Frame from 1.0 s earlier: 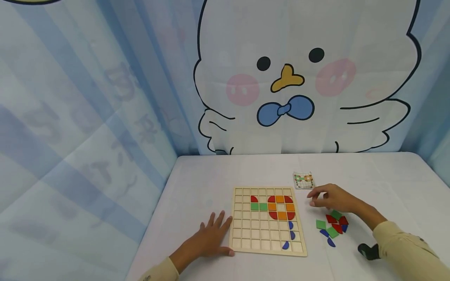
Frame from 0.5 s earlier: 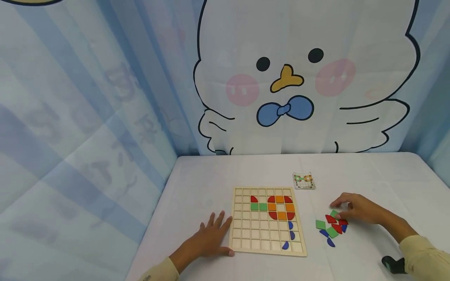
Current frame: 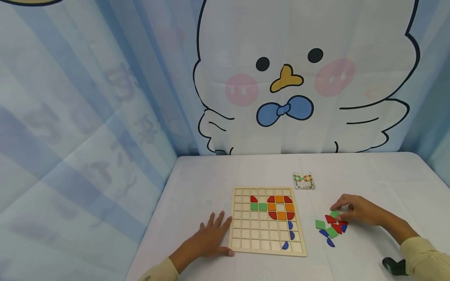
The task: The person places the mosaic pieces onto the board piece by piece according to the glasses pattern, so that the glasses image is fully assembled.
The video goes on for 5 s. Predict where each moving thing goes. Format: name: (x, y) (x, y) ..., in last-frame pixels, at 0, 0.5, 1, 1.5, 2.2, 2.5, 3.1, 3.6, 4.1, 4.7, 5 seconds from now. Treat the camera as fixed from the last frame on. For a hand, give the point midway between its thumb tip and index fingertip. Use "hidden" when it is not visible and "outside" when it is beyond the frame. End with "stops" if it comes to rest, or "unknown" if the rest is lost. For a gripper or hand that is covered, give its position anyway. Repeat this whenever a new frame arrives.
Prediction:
green square tile: (335, 214) (332, 212) (319, 202) (295, 199) (266, 194) (259, 193) (250, 196) (246, 198) stops
right hand: (332, 214) (330, 212) (315, 203) (294, 198) (267, 194) (259, 193) (251, 196) (247, 198) (246, 199) (254, 196) (275, 196)

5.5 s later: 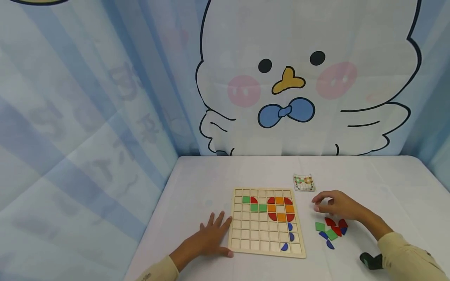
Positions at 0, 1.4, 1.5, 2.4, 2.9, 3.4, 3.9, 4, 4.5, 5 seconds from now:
red quarter-circle tile: (342, 223) (341, 221) (341, 222) (341, 218) (339, 216) (323, 207) (293, 197) (289, 195) (268, 193) (250, 196)
right hand: (312, 207) (338, 220) (338, 220) (338, 217) (333, 217) (319, 207) (292, 196) (287, 195) (268, 192) (251, 195)

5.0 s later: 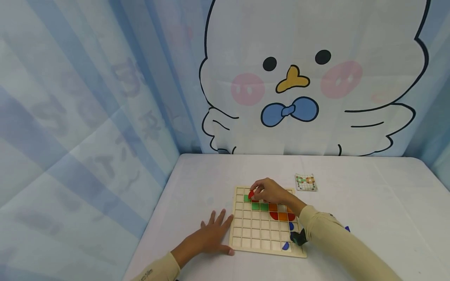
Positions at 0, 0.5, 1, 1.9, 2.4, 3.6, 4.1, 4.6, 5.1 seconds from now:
red quarter-circle tile: (252, 194) (241, 197) stops
green square tile: (322, 226) (322, 226) (322, 226) (322, 226) (322, 226) (317, 220) (300, 210) (266, 207) (246, 204)
right hand: (252, 194) (243, 196) (242, 198) (279, 192) (310, 217) (313, 220) (296, 211) (267, 206) (247, 203)

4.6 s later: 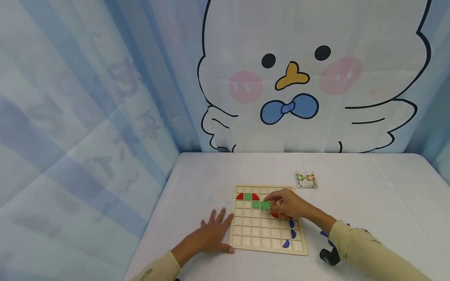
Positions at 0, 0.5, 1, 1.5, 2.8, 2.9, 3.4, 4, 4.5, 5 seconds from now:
green square tile: (266, 205) (246, 203) (240, 203) stops
red quarter-circle tile: (332, 221) (332, 221) (332, 221) (332, 221) (332, 221) (332, 221) (331, 219) (327, 217) (327, 215) (322, 213)
right hand: (267, 205) (247, 202) (241, 203) (240, 204) (297, 205) (306, 208) (326, 220) (324, 218) (322, 216) (319, 216)

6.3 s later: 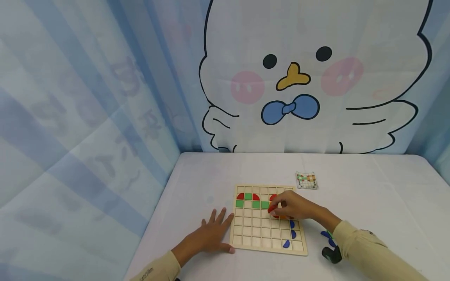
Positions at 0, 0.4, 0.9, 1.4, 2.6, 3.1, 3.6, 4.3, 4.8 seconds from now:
red quarter-circle tile: (272, 208) (261, 208) (249, 211) (242, 210) stops
right hand: (271, 212) (260, 208) (248, 211) (243, 209) (242, 212) (242, 211) (243, 211) (298, 204) (328, 224)

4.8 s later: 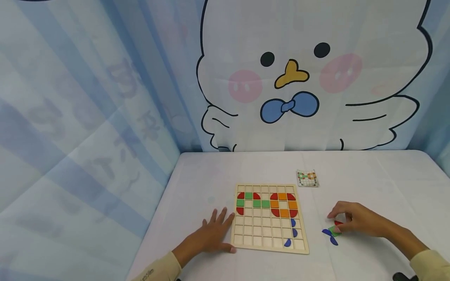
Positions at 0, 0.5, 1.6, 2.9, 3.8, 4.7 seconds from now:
green square tile: (334, 231) (333, 229) (308, 217) (253, 211) (248, 211) (249, 212)
right hand: (328, 223) (330, 229) (304, 216) (255, 210) (250, 212) (258, 210)

